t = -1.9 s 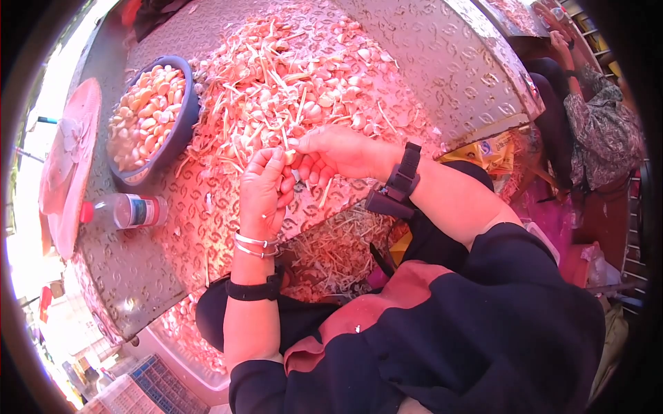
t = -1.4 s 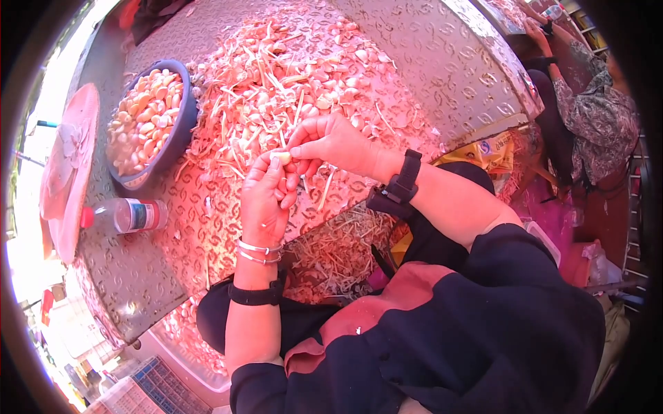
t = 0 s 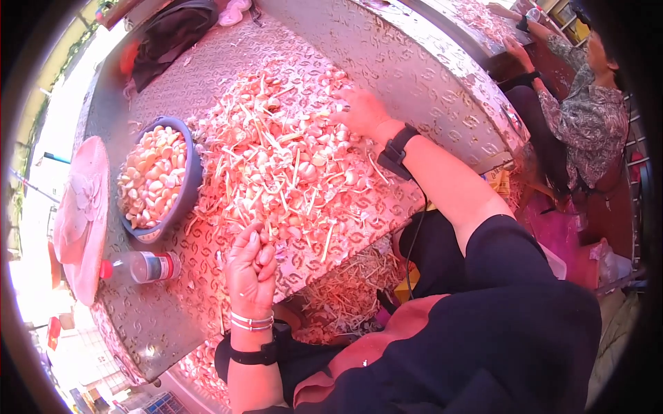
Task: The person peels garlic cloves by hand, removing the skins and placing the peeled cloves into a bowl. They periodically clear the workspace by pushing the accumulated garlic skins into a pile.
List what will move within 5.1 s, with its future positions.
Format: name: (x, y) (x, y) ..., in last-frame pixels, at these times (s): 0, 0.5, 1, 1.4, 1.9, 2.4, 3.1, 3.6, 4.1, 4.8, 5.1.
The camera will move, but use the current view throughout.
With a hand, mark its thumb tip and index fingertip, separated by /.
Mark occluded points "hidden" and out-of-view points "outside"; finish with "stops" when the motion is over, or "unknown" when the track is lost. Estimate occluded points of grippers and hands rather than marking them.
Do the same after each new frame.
pile of garlic cloves and skins: (282, 150) (280, 186) (282, 160) (286, 155) (299, 141) stops
handful of garlic cloves: hidden hidden hidden hidden hidden hidden hidden (304, 273) (303, 266) (296, 260) (286, 253)
left hand: (252, 234)/(259, 222) (235, 234)/(233, 223) (251, 200)/(233, 193) (251, 227)/(243, 206) (259, 254)/(268, 246) (298, 255)/(300, 245) (311, 252)/(313, 248) (289, 244)/(316, 250) (292, 243)/(303, 239) (294, 247)/(295, 241) (287, 244)/(287, 238)
right hand: (332, 113)/(338, 95) (193, 134)/(192, 122) (240, 144)/(226, 144) (308, 136)/(292, 124) (322, 156)/(322, 152) (344, 252)/(335, 248) (356, 232)/(354, 228) (327, 236)/(321, 228) (308, 240)/(298, 227) (296, 245)/(291, 237) (292, 244)/(284, 237)

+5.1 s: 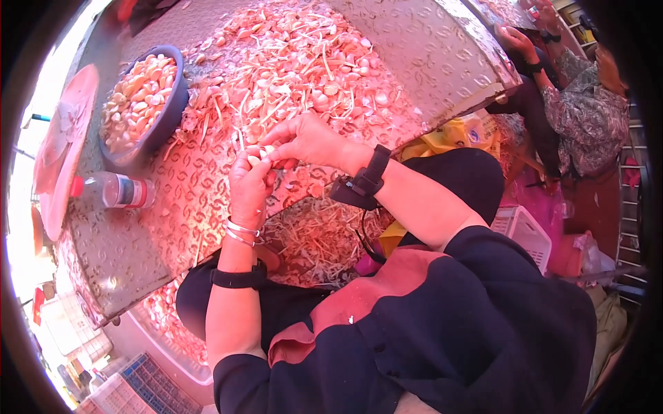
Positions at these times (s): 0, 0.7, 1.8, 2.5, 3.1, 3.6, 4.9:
handful of garlic cloves: (265, 166) (260, 185) (263, 174) (172, 259) hidden hidden hidden
left hand: (267, 155)/(268, 149) (248, 157)/(252, 164) (251, 150)/(269, 150) (148, 247)/(156, 233) (139, 319)/(143, 312) (182, 262)/(182, 245) (271, 177)/(284, 181)
right hand: (272, 154)/(264, 148) (273, 166)/(265, 164) (265, 130)/(265, 135) (322, 149)/(316, 141) (328, 168)/(320, 158) (360, 131)/(359, 121) (303, 161)/(306, 153)

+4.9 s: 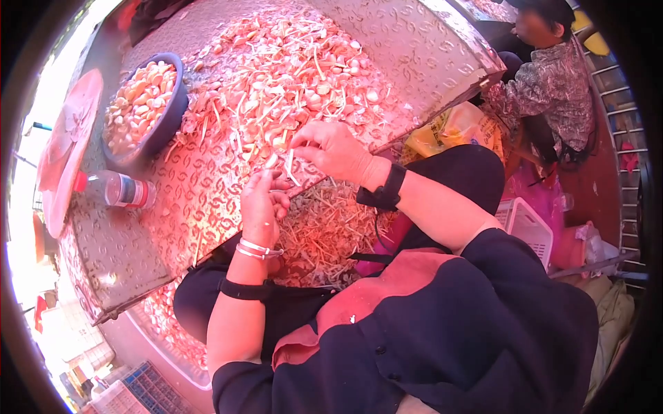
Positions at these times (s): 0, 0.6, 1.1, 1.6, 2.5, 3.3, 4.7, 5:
left hand: (267, 171)/(280, 175) (271, 168)/(269, 161) (248, 162)/(251, 156) (265, 158)/(266, 151) (239, 162)/(246, 161) (240, 151)/(245, 147) outside outside
right hand: (297, 154)/(300, 147) (269, 162)/(264, 156) (258, 155)/(252, 147) (267, 145)/(264, 140) (271, 142)/(269, 136) (252, 145)/(254, 144) (274, 142)/(272, 139) (276, 148)/(275, 144)

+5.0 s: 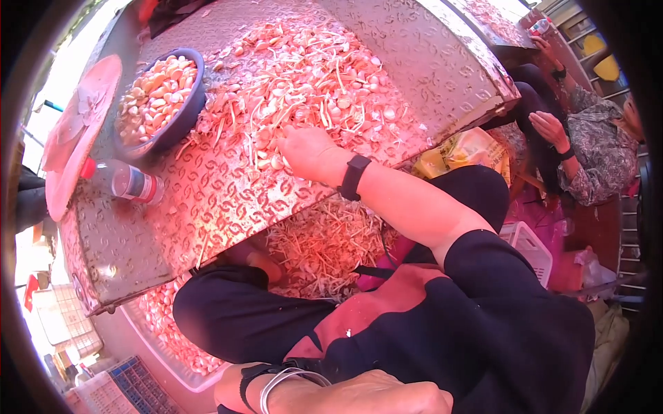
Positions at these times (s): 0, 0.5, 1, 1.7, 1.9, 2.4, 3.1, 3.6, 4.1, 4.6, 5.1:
handful of garlic cloves: hidden (264, 220) (272, 195) (266, 204) (264, 207) (267, 207) (286, 197) (306, 187) (559, 410) (561, 385) (562, 362)
left hand: outside (255, 202)/(262, 195) (268, 188)/(266, 173) (261, 189)/(271, 189) (253, 190)/(265, 194) (256, 190)/(261, 191) (289, 190)/(288, 181) (309, 179)/(310, 174) unknown
right hand: (293, 157)/(291, 153) (281, 155)/(281, 147) (283, 184)/(266, 163) (265, 190)/(258, 194) (268, 187)/(262, 188) (273, 195)/(272, 195) (299, 193)/(297, 193) (326, 184)/(321, 184) (347, 176)/(343, 176) (344, 192)/(341, 190) unknown

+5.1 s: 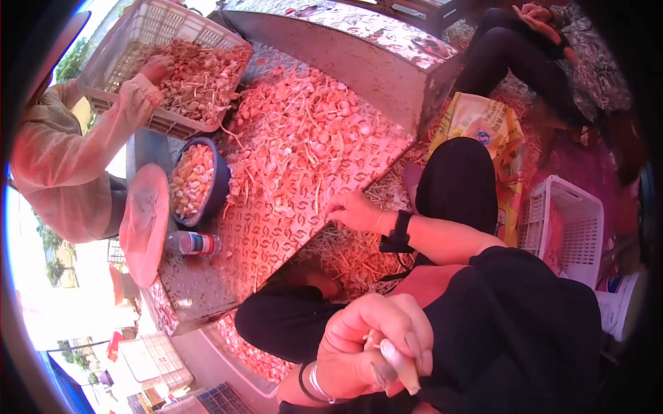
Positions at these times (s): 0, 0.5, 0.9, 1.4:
handful of garlic cloves: (394, 357) (286, 268) (232, 301) hidden
left hand: (376, 379)/(405, 345) (273, 259)/(280, 256) (220, 297)/(226, 290) (244, 350)/(247, 348)

